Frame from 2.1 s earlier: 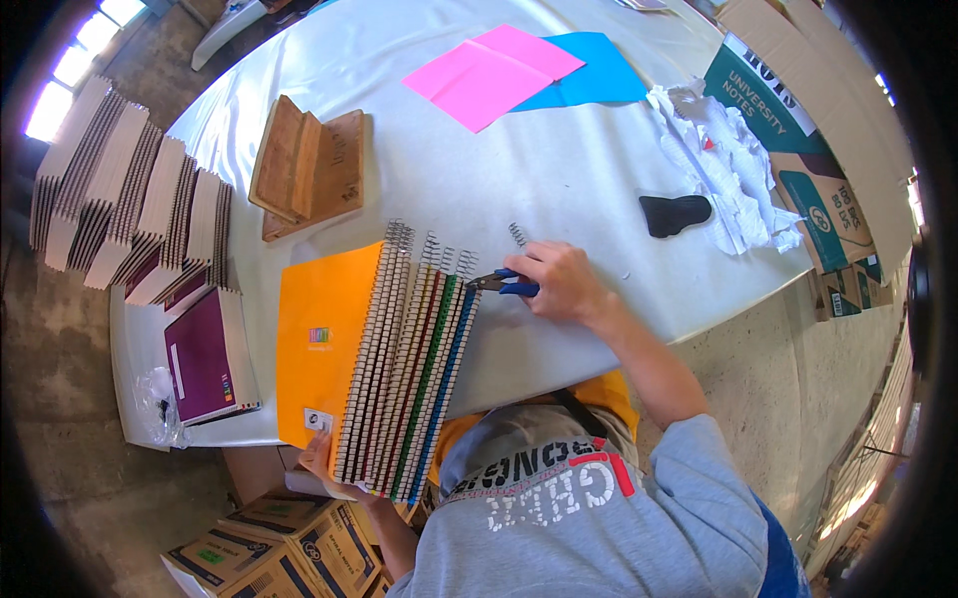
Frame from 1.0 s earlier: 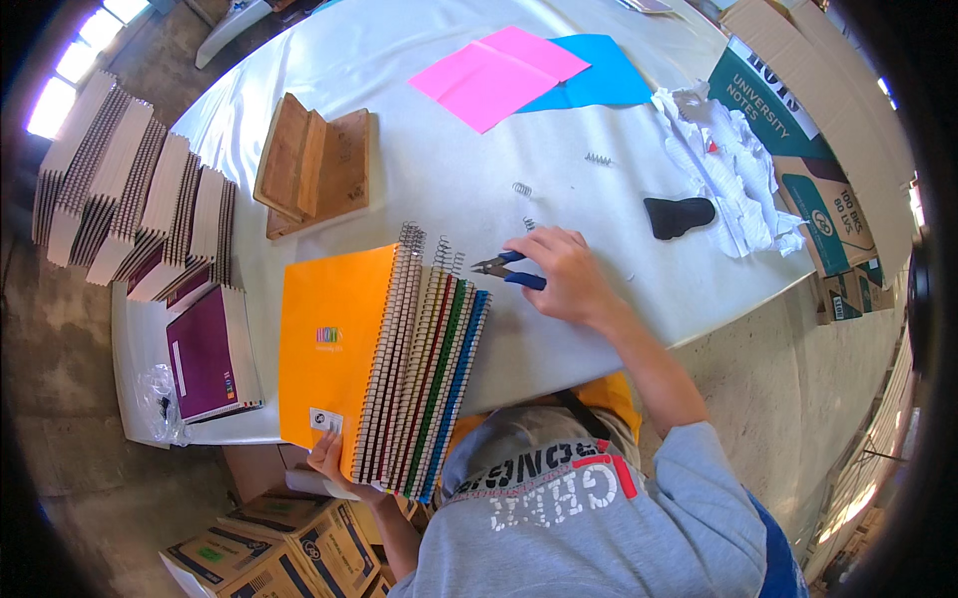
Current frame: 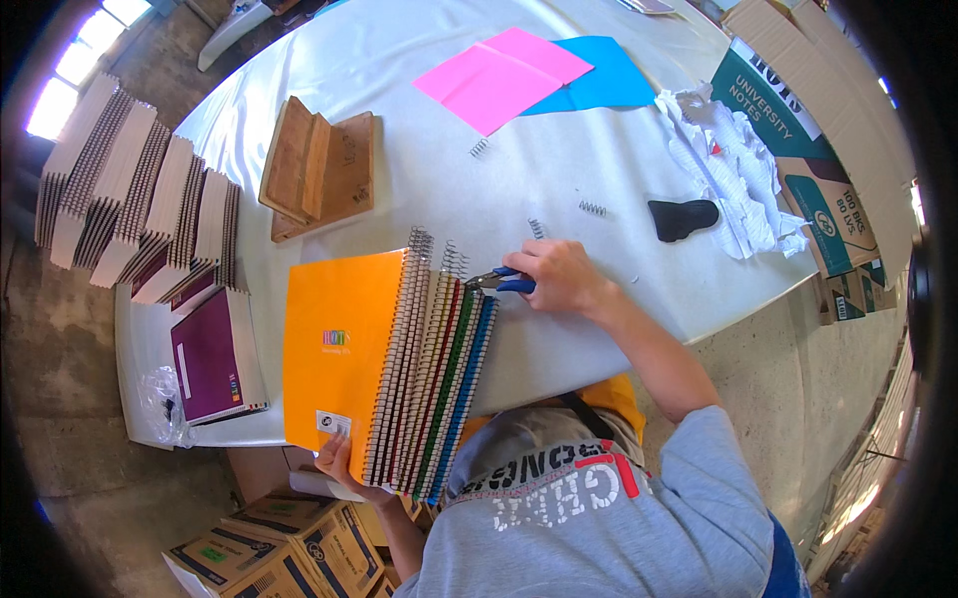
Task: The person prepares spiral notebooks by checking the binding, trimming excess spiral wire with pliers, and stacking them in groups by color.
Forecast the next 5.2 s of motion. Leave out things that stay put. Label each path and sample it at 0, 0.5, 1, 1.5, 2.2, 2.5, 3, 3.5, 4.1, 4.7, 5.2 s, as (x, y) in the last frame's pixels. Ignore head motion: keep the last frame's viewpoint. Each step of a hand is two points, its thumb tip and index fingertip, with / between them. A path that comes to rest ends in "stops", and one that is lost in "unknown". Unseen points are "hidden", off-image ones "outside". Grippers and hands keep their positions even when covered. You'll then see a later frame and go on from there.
blue-handled pliers: (500, 280) (499, 279) (494, 272) (495, 274) (490, 278) (481, 253) (473, 261) (482, 269) (468, 270) stops
right hand: (526, 286)/(511, 265) (520, 284)/(511, 267) (512, 281)/(494, 253) (517, 288)/(507, 268) (509, 281)/(500, 263) (501, 263)/(485, 233) (491, 270)/(474, 248) (503, 282)/(492, 266) (483, 280)/(471, 261) (483, 275)/(468, 246) (491, 279)/(480, 258)

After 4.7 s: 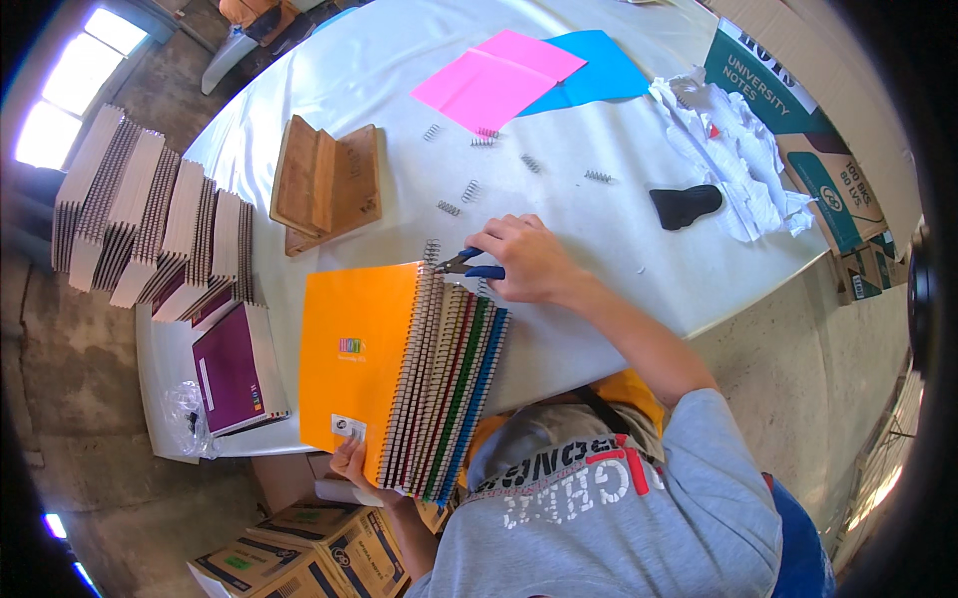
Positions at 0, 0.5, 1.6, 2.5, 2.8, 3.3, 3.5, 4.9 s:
stack of spiral notebooks with orange cover: (396, 376) (395, 376) (391, 380) (391, 380) (394, 381) (400, 373) (399, 372) (393, 353)
blue-handled pliers: (469, 265) (473, 268) (584, 232) (620, 255) stops
bunch of spiral wire offcuts: (464, 196) (464, 196) (464, 196) (464, 196) (464, 196) (429, 172) hidden (587, 199)
right hand: (491, 277)/(474, 249) (499, 280)/(487, 261) (594, 253)/(597, 221) (670, 119)/(662, 113) (567, 214)/(562, 161) (435, 196)/(428, 132) (412, 177)/(410, 123) (557, 178)/(570, 198)

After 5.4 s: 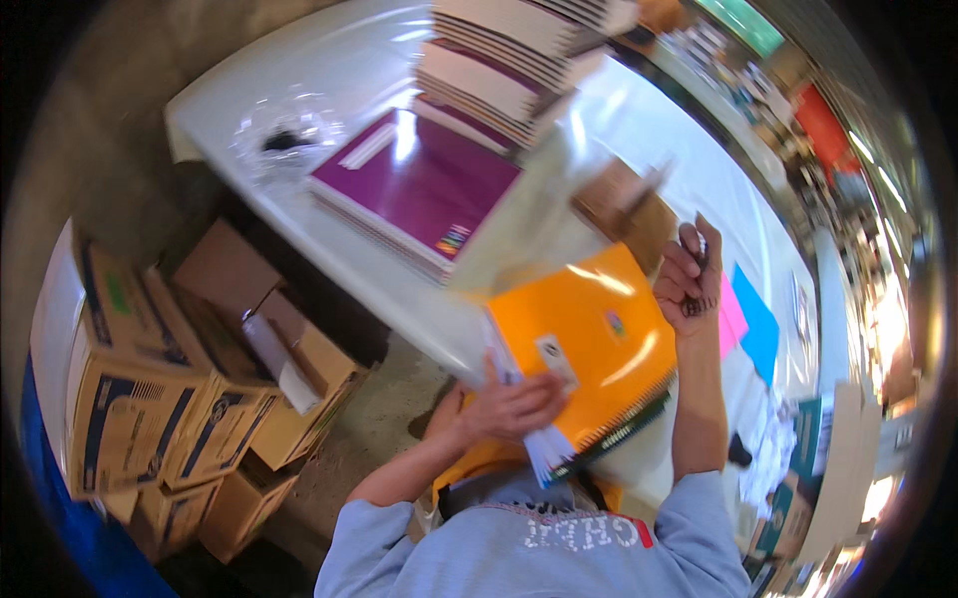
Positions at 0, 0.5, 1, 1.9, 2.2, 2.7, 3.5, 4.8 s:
stack of spiral notebooks with orange cover: (584, 356) (554, 370) (540, 365) (575, 352) (600, 374) (673, 365) (654, 365) (639, 361)
bunch of spiral wire offcuts: (695, 296) (335, 77) (289, 139) hidden hidden hidden hidden hidden
left hand: (540, 409)/(558, 399) (559, 416)/(576, 405) (560, 422)/(573, 410) (528, 413)/(539, 391) (541, 404)/(533, 375) (604, 381)/(586, 306) (551, 359)/(541, 285) (558, 345)/(530, 283)
right hand: (702, 217)/(697, 246) (314, 50)/(319, 64) (271, 76)/(290, 79) (665, 360)/(658, 334) (690, 361)/(669, 335) (691, 423)/(730, 363) (695, 444)/(749, 377) (655, 436)/(721, 375)

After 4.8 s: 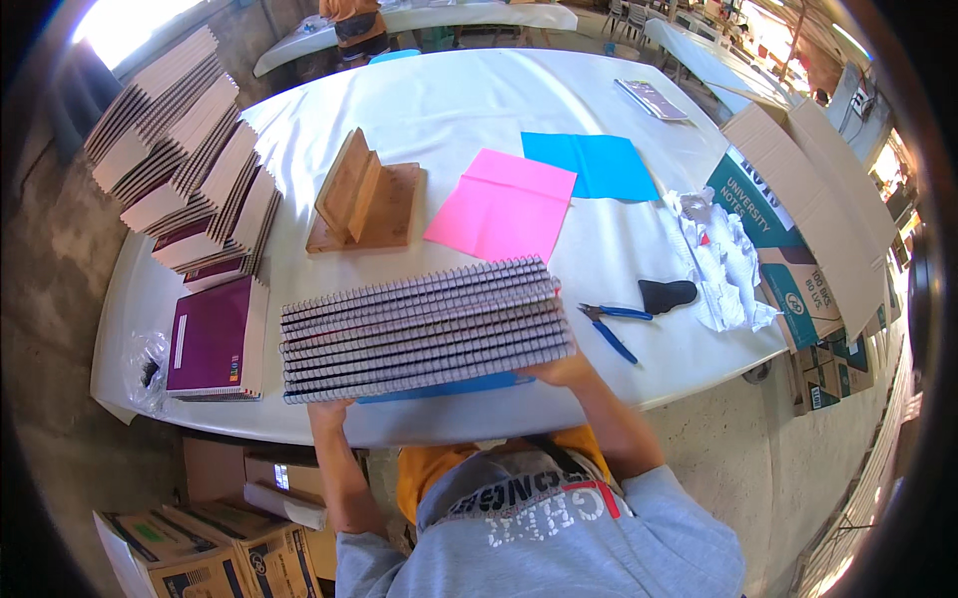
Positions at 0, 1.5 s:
stack of spiral notebooks with orange cover: (427, 332) (421, 370)
blue-handled pliers: (609, 323) (577, 297)
left hand: (353, 375)/(311, 344) (332, 316)/(304, 290)
right hand: (500, 382)/(528, 269) (609, 253)/(559, 249)

